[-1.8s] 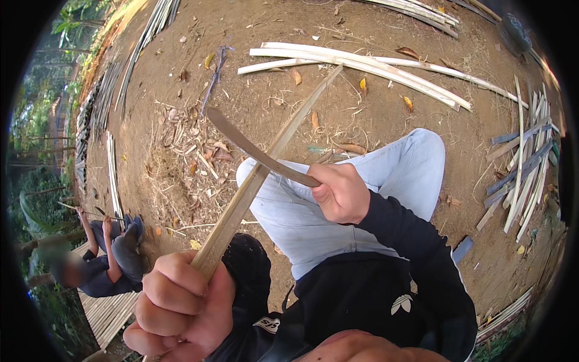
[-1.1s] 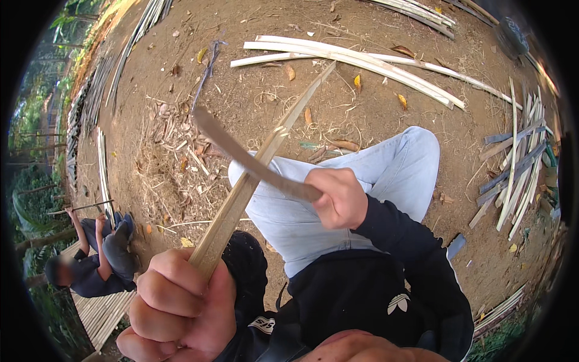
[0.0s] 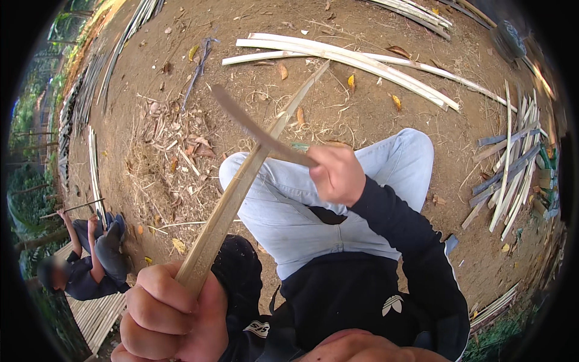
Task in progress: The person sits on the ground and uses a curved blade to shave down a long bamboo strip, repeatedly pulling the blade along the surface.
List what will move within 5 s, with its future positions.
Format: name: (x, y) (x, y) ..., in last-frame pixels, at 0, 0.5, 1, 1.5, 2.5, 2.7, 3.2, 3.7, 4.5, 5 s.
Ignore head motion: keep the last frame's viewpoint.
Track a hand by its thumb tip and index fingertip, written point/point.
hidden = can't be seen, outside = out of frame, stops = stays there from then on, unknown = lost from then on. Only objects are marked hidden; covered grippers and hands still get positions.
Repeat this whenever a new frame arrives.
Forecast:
long split bamboo strip: (235, 192) (234, 185) (146, 201) (243, 202) (274, 206) (265, 207) (269, 204) (263, 197) (257, 193) (249, 185)
curved sickle with wooden handle: (284, 150) (289, 128) (315, 124) (294, 161) (297, 227) (303, 158) (305, 168) (299, 174) (284, 171) (290, 142)
left hand: (156, 338)/(175, 328) outside/(161, 356) (93, 341)/(78, 280) (182, 361)/(179, 348) (218, 357)/(222, 357) (222, 349)/(213, 352) (194, 353)/(200, 354) (184, 357)/(190, 347) (168, 347)/(171, 339) (140, 327)/(156, 322)
right hand: (305, 168)/(317, 166) (311, 140)/(320, 148) (317, 131)/(310, 153) (319, 194)/(323, 194) (320, 229)/(329, 220) (322, 196)/(335, 193) (322, 187)/(336, 185) (316, 181)/(331, 180) (299, 173)/(314, 175) (308, 153)/(319, 155)

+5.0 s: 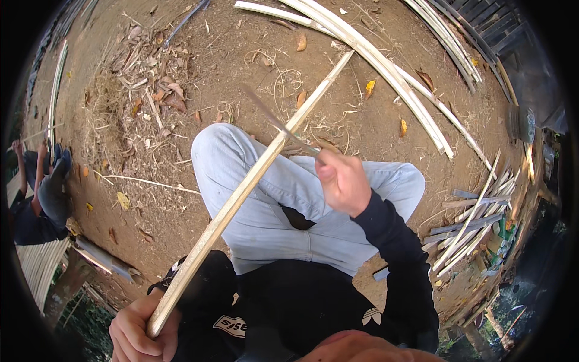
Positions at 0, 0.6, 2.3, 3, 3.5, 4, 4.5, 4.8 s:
long split bamboo strip: (240, 195) (262, 206) (238, 262) (224, 256) (214, 248) (214, 240) (223, 234) (222, 236)
curved sickle with wooden handle: (299, 142) (298, 184) (297, 274) (301, 224) (294, 227) (292, 211) (312, 176) (320, 161)
right hand: (318, 166)/(327, 170) (326, 191)/(333, 189) (338, 276)/(340, 253) (331, 257)/(329, 239) (332, 252)/(331, 234) (329, 240)/(331, 219) (337, 208)/(343, 191) (346, 199)/(350, 186)

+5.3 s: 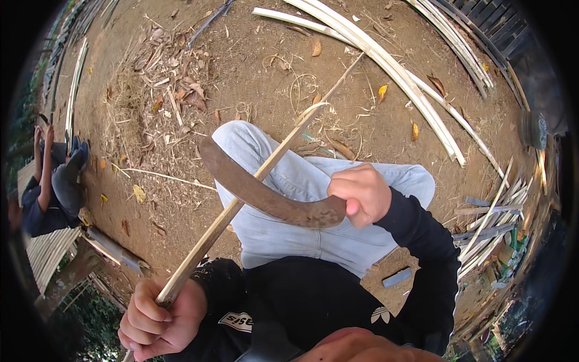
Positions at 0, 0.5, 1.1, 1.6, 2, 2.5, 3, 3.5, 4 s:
long split bamboo strip: (226, 215) (233, 193) (239, 187) (240, 175) (240, 167) (246, 152) (235, 138) (191, 119) (197, 113)
curved sickle with wooden handle: (297, 213) (333, 126) (348, 101) (333, 106) (328, 101) (337, 89) (367, 75) (359, 69) (360, 79)
left hand: (138, 361)/(145, 350) outside/(141, 350) outside/(145, 355) outside/(140, 355) (116, 354)/(133, 345) (107, 352)/(120, 343) (90, 319)/(104, 312) (80, 198)/(91, 193) (87, 183)/(96, 176)
right hand: (344, 195)/(347, 186) (356, 146)/(362, 146) (351, 136)/(360, 137) (351, 124)/(360, 127) (350, 109)/(354, 116) (357, 93)/(354, 102) (364, 86)/(366, 97) (358, 81)/(361, 90) (359, 90)/(367, 98)

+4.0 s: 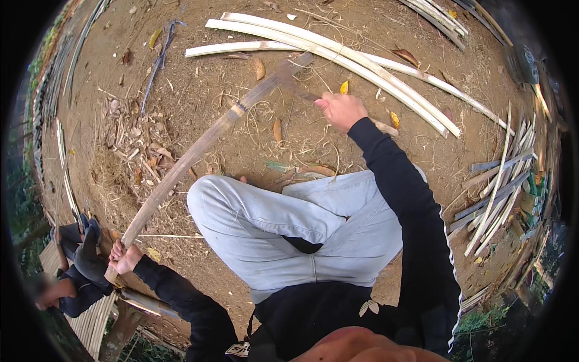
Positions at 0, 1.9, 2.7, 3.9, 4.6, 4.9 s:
long split bamboo strip: (177, 172) (111, 295) (254, 143) (262, 182) (239, 153) (240, 149)
curved sickle with wooden handle: (309, 95) (316, 172) stops
right hand: (316, 105)/(329, 107) (299, 202)/(309, 168) (433, 237)/(438, 236) (405, 241)/(409, 240) (396, 236)/(400, 229) (393, 233)/(400, 222)

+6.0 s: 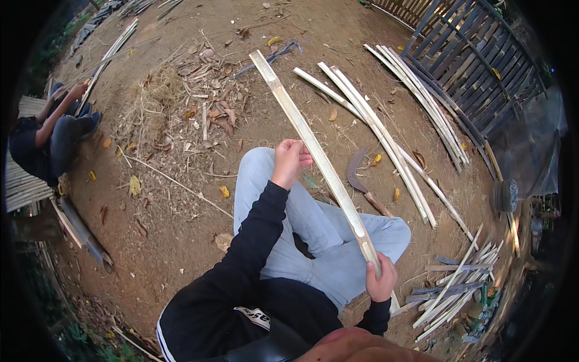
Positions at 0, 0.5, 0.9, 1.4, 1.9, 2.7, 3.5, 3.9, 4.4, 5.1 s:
long split bamboo strip: (321, 161) (320, 159) (319, 159) (327, 156) (379, 145) (308, 155) (313, 159) (310, 158) (301, 151) (297, 82)
curved sickle with wooden handle: (356, 184) (356, 184) (356, 184) (356, 184) (356, 184) (356, 184) (356, 184) (356, 184) (356, 184) (347, 175)
left hand: (300, 140)/(301, 144) (301, 139)/(301, 142) (301, 140)/(302, 143) (311, 155)/(312, 157) (331, 154)/(333, 162) (301, 131)/(313, 130) (305, 133)/(313, 134) (300, 129)/(309, 130) (290, 126)/(308, 124) (286, 104)/(310, 103)
right hand: (371, 263)/(379, 254) (372, 265)/(378, 254) (372, 265)/(379, 254) (363, 263)/(370, 253) (374, 249)/(382, 239) (328, 242)/(327, 240) (335, 249)/(334, 256) (364, 255)/(362, 262) (426, 206)/(439, 198) (357, 192)/(362, 186)

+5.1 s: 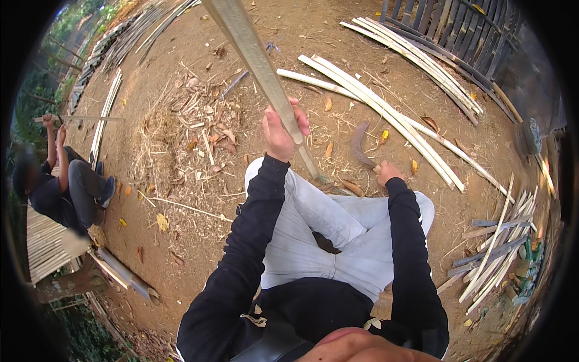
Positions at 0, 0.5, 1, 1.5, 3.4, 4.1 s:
long split bamboo strip: (271, 86) (262, 44) (259, 139) (279, 191) (304, 216) (279, 198)
curved sickle with wooden handle: (365, 159) (456, 152) (342, 205) (313, 213) (332, 209) (321, 209)
left hand: (264, 112)/(294, 102) (281, 53)/(284, 39) (176, 192)/(272, 115) (201, 264)/(273, 199) (245, 296)/(299, 229) (209, 267)/(270, 211)
right hand: (380, 174)/(385, 167) (431, 166)/(425, 151) (380, 242)/(355, 226) (363, 245)/(332, 237) (368, 240)/(348, 236) (356, 232)/(343, 229)

